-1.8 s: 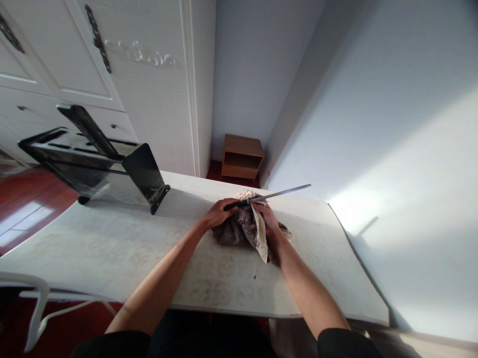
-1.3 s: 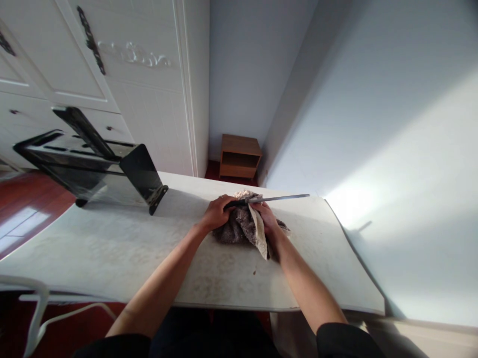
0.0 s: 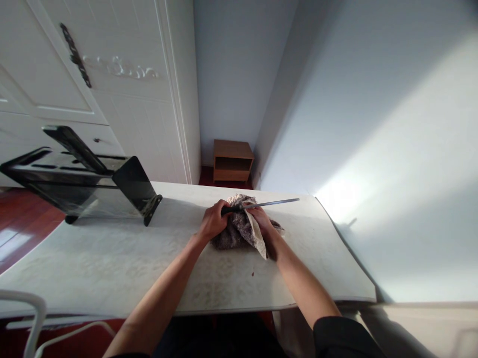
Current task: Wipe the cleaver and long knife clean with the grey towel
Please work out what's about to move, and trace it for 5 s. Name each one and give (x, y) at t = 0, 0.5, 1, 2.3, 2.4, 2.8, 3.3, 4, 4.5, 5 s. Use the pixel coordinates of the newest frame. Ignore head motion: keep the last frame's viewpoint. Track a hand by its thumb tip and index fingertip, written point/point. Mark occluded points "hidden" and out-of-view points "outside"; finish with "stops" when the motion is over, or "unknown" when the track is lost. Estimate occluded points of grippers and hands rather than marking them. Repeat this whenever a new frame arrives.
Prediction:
long thin knife with black handle: (260, 205) (260, 199) (260, 200) (264, 207) (264, 207) (263, 203) (262, 207) (258, 197) (255, 192) (253, 190)

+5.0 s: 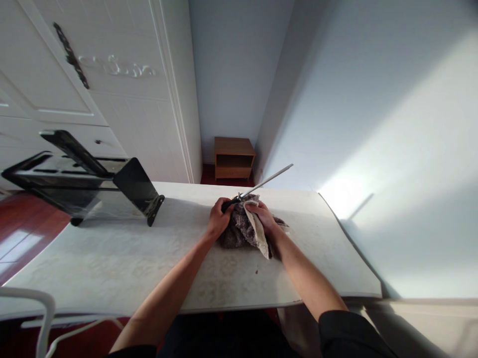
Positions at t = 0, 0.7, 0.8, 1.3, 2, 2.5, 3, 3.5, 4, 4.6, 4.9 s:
long thin knife with black handle: (255, 188) (254, 183) (255, 186) (261, 189) (263, 187) (263, 185) (264, 183) (268, 187) (268, 187) (270, 193) (268, 193)
grey towel: (246, 225) (249, 220) (249, 222) (250, 221) (253, 217) (251, 218) stops
left hand: (232, 205)/(231, 202) (239, 208)/(238, 207) (240, 209)/(240, 207) (245, 214)/(237, 202) (247, 218)/(248, 207) (249, 220)/(252, 219) (250, 224)/(252, 224) (250, 223)/(245, 224) (254, 222)/(244, 213) (252, 217)/(242, 208) (251, 216)/(241, 208)
right hand: (246, 206)/(245, 203) (254, 200)/(243, 205) (246, 209)/(242, 208) (249, 204)/(247, 205) (257, 194)/(254, 197) (256, 193)/(254, 199) (254, 199)/(253, 204) (253, 205)/(254, 207) (251, 207)/(254, 209) (255, 200)/(255, 202) (254, 202)/(251, 202)

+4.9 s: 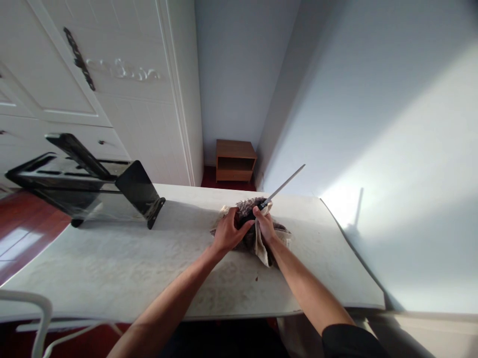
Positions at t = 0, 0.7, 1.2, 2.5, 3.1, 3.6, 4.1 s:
long thin knife with black handle: (270, 198) (269, 200) (267, 201) (265, 205) (262, 207) (256, 207) (252, 204)
left hand: (252, 222)/(241, 213) (246, 217)/(238, 210) (246, 219)/(240, 208) (240, 213)/(237, 209) (236, 216)/(233, 212) (233, 209)/(228, 208) (228, 201)/(222, 206)
right hand: (255, 207)/(252, 207) (251, 208)/(249, 209) (253, 204)/(248, 206) (253, 204)/(247, 205) (256, 202)/(242, 203) (260, 199)/(248, 201) (260, 213)/(258, 209)

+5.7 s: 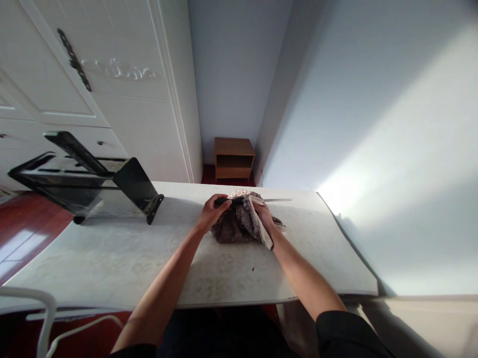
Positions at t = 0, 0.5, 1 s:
long thin knife with black handle: (252, 201) (252, 201) (241, 198)
left hand: (231, 201)/(227, 198) (230, 204)/(227, 197) (216, 193)/(211, 190)

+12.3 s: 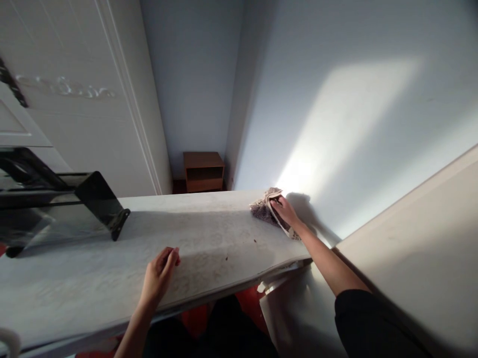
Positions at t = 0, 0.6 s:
grey towel: (270, 210) (279, 217)
left hand: (179, 251)/(177, 265) (178, 268)/(177, 282)
right hand: (272, 203)/(271, 200) (268, 222)/(269, 212)

